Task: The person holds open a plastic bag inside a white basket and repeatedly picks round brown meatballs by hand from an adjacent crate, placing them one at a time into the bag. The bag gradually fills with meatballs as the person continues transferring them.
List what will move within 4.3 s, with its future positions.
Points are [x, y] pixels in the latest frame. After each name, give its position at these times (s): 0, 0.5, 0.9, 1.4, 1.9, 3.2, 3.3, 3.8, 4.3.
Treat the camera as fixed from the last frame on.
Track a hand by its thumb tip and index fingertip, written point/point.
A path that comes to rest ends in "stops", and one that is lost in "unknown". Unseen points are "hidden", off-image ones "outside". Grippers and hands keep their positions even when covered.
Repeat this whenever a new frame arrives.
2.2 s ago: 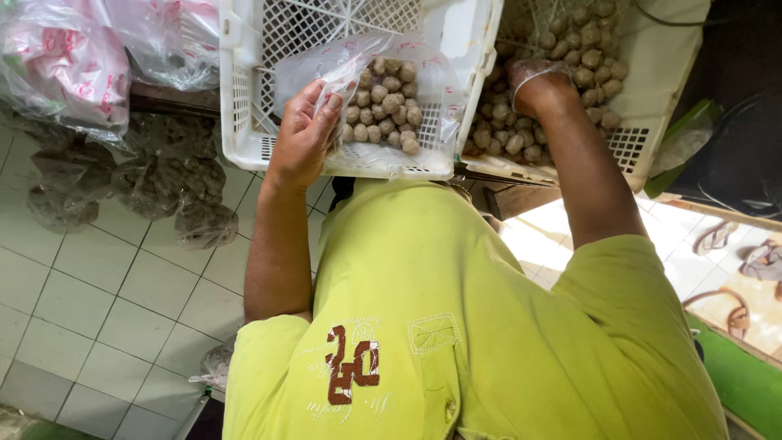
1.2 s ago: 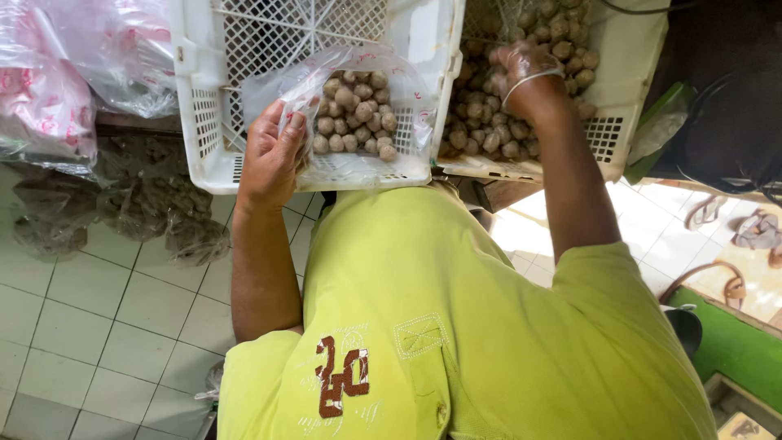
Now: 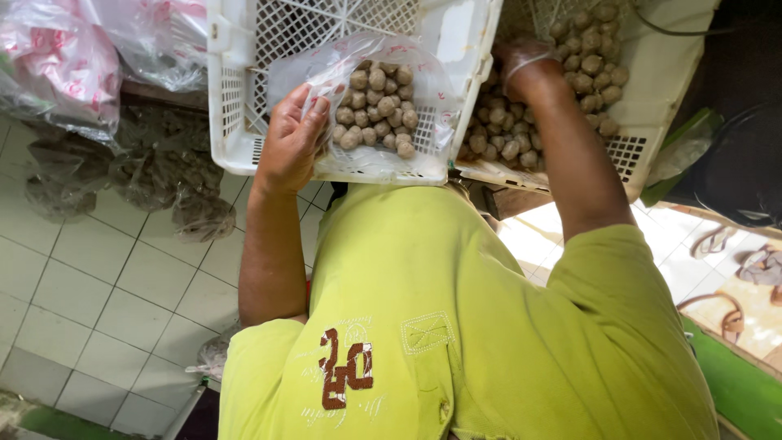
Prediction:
left hand: [326, 101]/[340, 88] [317, 106]/[328, 90] [309, 105]/[322, 89] [307, 106]/[320, 90] [328, 104]/[340, 91] [317, 95]/[337, 83] [313, 95]/[331, 81] [310, 97]/[327, 83] [317, 98]/[336, 86]
right hand: [514, 71]/[504, 58] [452, 122]/[444, 103] [538, 39]/[580, 13] [493, 132]/[469, 92] [525, 91]/[519, 100] [445, 108]/[440, 85] [486, 73]/[487, 62] [497, 146]/[494, 140] [493, 67]/[495, 59]

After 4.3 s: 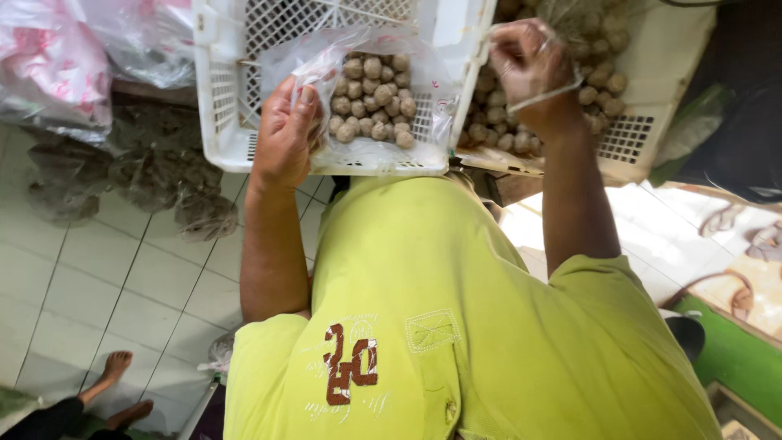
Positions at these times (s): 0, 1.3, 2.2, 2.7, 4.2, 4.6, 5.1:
left hand: [311, 89]/[330, 76] [322, 92]/[338, 72] [314, 87]/[331, 72] [319, 85]/[330, 66] [302, 90]/[315, 76] [309, 84]/[317, 64] [318, 99]/[297, 60]
right hand: [492, 49]/[494, 41] [488, 101]/[489, 91] [529, 61]/[517, 36] [459, 138]/[454, 116] outside [516, 18]/[520, 1] outside

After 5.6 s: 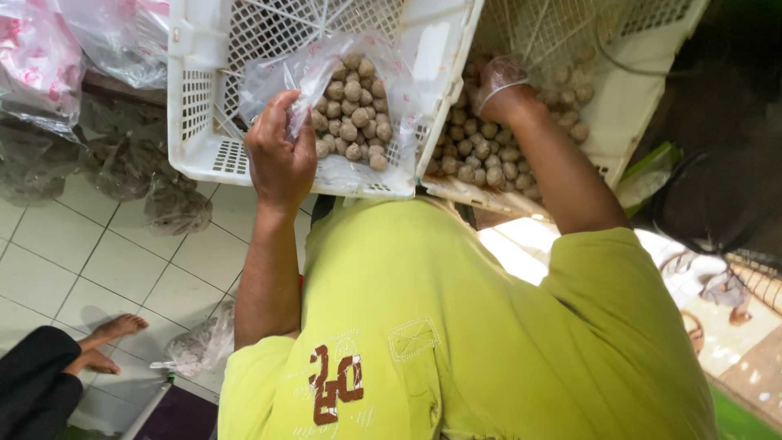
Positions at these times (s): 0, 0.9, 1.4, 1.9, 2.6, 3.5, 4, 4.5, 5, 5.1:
left hand: [307, 113]/[296, 93] [300, 93]/[317, 80] [285, 95]/[306, 85] [281, 98]/[300, 81] [287, 100]/[307, 87] [287, 97]/[306, 74] [288, 94]/[303, 73] [282, 101]/[295, 76] [275, 104]/[288, 81] [276, 105]/[287, 83]
right hand: [461, 85]/[466, 64] [431, 125]/[431, 94] [497, 136]/[500, 125] [501, 109]/[505, 96] [493, 83]/[497, 61] [494, 73]/[502, 47] [438, 160]/[432, 136] [454, 105]/[450, 84] [410, 134]/[406, 113] [453, 93]/[456, 78]

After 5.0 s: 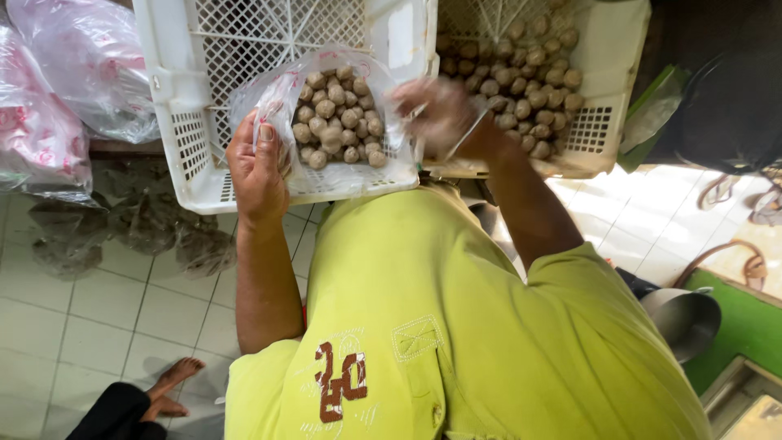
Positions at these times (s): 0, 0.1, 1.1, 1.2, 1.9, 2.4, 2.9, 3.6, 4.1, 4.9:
left hand: [265, 127]/[271, 102] [265, 127]/[271, 104] [315, 133]/[286, 98] [322, 133]/[298, 100] [307, 118]/[311, 96] [285, 128]/[291, 105] [283, 138]/[289, 113] [262, 144]/[267, 118] [272, 140]/[278, 114] [283, 137]/[290, 111]
right hand: [400, 123]/[392, 104] [434, 73]/[433, 57] [452, 39]/[450, 31] [485, 52]/[481, 25] [515, 82]/[511, 60] [405, 110]/[399, 95] [505, 60]/[513, 52] [501, 35]/[505, 11] [432, 86]/[416, 54] [419, 130]/[399, 99]

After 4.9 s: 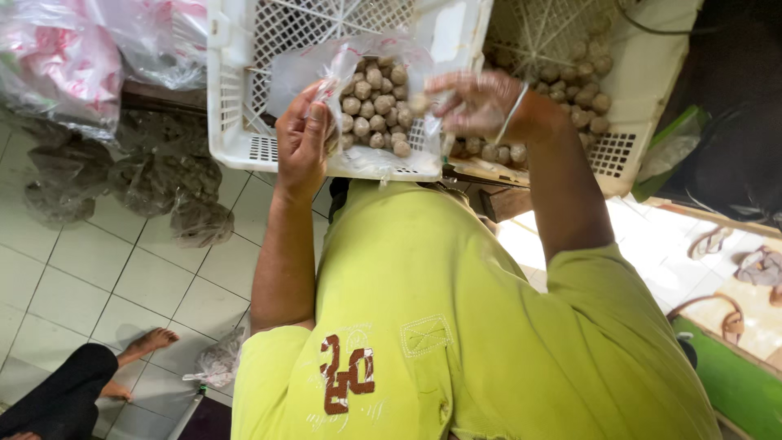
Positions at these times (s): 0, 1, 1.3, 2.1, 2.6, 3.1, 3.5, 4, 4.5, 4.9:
left hand: [318, 109]/[328, 85] [326, 107]/[338, 84] [313, 109]/[324, 86] [298, 112]/[311, 91] [306, 111]/[318, 92] [288, 116]/[296, 93] [290, 115]/[298, 90] [307, 108]/[319, 89] [327, 96]/[339, 74] [341, 93]/[353, 71]
right hand: [450, 126]/[436, 93] [493, 102]/[493, 102] [406, 154]/[399, 124] [547, 73]/[554, 48] [413, 162]/[398, 121] [545, 66]/[573, 34] [469, 116]/[472, 99] [492, 122]/[496, 86] [478, 119]/[482, 93] [514, 130]/[514, 94]

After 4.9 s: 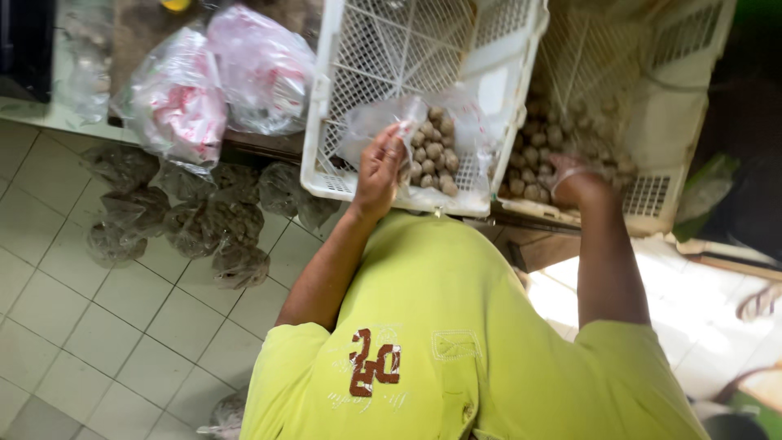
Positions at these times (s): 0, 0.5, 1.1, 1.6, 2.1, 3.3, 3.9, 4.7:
left hand: [398, 140]/[408, 123] [396, 137]/[408, 121] [373, 145]/[384, 126] stops
right hand: [546, 179]/[544, 147] [507, 176]/[501, 143] [538, 190]/[535, 170] [503, 158]/[508, 131] [544, 176]/[547, 162] [534, 180]/[535, 162] [523, 168]/[514, 153] [544, 145]/[545, 135]

